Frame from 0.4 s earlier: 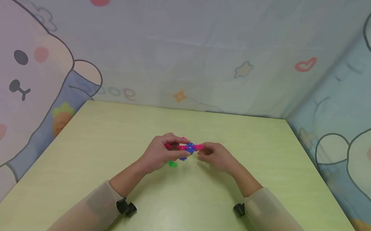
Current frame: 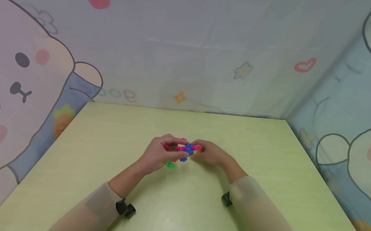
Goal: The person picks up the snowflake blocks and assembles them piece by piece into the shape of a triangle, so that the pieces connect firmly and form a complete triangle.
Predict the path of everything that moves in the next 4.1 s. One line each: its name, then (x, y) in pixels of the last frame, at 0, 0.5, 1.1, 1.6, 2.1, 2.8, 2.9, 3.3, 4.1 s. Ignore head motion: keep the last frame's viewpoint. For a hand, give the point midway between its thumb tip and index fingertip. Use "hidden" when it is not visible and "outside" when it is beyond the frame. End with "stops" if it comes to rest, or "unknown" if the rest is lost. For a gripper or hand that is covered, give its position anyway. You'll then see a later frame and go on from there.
brown snowflake block: hidden hidden (203, 158) (210, 152) (210, 152) (208, 155) (208, 155) (208, 155) (207, 151)
left hand: (187, 146) (187, 147) (189, 150) (191, 151) (191, 151) (191, 153) (191, 152) stops
right hand: (189, 150) (189, 151) (201, 154) (209, 148) (209, 148) (206, 150) (206, 149) (205, 149) (205, 146)

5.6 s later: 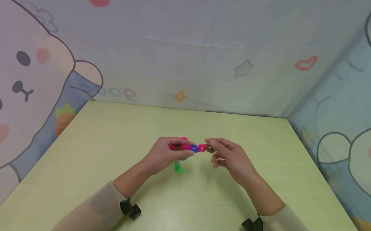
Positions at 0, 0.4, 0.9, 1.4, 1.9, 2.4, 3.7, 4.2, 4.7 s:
multicolored snowflake block assembly: (183, 148) (185, 146) (191, 143) (197, 131) (197, 131) (194, 148) (187, 162) (184, 165) (180, 168)
brown snowflake block: (210, 148) hidden hidden hidden hidden (220, 143) (213, 156) (208, 165) (205, 171)
left hand: (192, 147) (193, 146) (187, 135) (181, 142) (187, 153) (187, 156) (182, 151) (179, 151) (174, 151)
right hand: (205, 141) (199, 145) (205, 141) (213, 134) (212, 135) (210, 143) (204, 158) (205, 161) (193, 154)

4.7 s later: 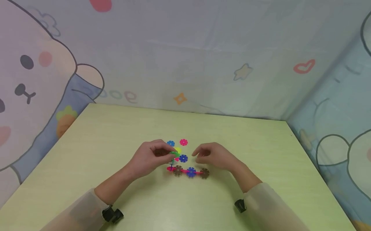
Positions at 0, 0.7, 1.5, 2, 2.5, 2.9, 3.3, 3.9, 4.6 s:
magenta snowflake block: (176, 159) (176, 159) (176, 159) (176, 159) (176, 159) (176, 159) (176, 159) (183, 157) (190, 155)
right hand: (193, 156) (188, 153) (183, 150) (183, 153) (181, 154) (187, 152) (184, 150) (182, 152) (190, 153)

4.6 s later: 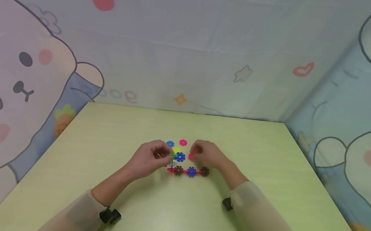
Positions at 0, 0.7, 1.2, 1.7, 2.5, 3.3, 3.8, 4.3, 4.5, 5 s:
bright pink snowflake block: (183, 142) (183, 142) (183, 142) (183, 142) (183, 142) (183, 142) (187, 149) (191, 152) (195, 151) (199, 155)
left hand: (173, 156) (174, 155) (178, 155) (180, 156) stops
right hand: (190, 153) (189, 154) (187, 154) (187, 154) (192, 151) (186, 142) (187, 147) (191, 149) (193, 149) (198, 150)

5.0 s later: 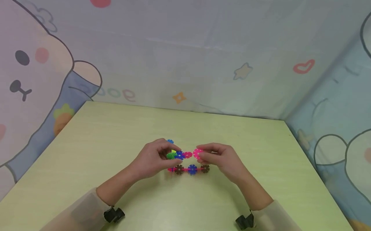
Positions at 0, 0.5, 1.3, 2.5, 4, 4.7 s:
multicolored snowflake block assembly: (180, 166) (180, 166) (180, 166) (178, 165) (173, 164) (172, 164)
brown snowflake block: (205, 168) (205, 169) (205, 170) (203, 171) (198, 169) (197, 169)
dark blue snowflake block: (180, 155) (180, 155) (179, 154) (174, 156) (167, 153) (167, 154)
magenta snowflake block: (188, 155) (188, 155) (188, 154) (183, 156) (175, 153) (175, 154)
bright pink snowflake block: (198, 153) (196, 155) (195, 155) (190, 156) (183, 154) (182, 155)
yellow snowflake block: (174, 151) (174, 151) hidden hidden hidden (189, 151)
right hand: (197, 149) (194, 151) (193, 152) (189, 153) (178, 146) (188, 149)

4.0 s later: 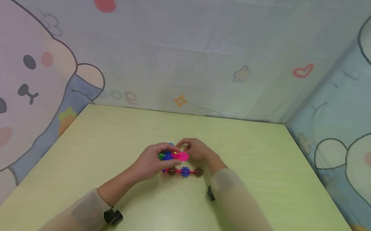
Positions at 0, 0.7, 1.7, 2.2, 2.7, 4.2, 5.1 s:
multicolored snowflake block assembly: (174, 167) (173, 167) (174, 167) (173, 167) (173, 167) (162, 165) (164, 165)
brown snowflake block: (198, 171) (198, 171) (198, 171) (196, 172) (197, 171) (185, 169) (186, 170)
dark blue snowflake block: (168, 156) (167, 156) (168, 156) (166, 157) (167, 155) (156, 153) (157, 153)
magenta snowflake block: (176, 156) (176, 156) (176, 156) (174, 156) (175, 155) (163, 153) (166, 153)
bright pink snowflake block: (184, 157) (184, 157) (184, 157) (183, 157) (183, 156) (171, 153) (174, 154)
yellow snowflake block: hidden (190, 154) (193, 157) (191, 156) (189, 155) (179, 152) (182, 154)
left hand: (180, 156) (180, 156) (181, 156) (182, 157) (183, 156) (170, 152) (172, 153)
right hand: (178, 149) (188, 152) (192, 154) (190, 154) (189, 154) (182, 160) (188, 156)

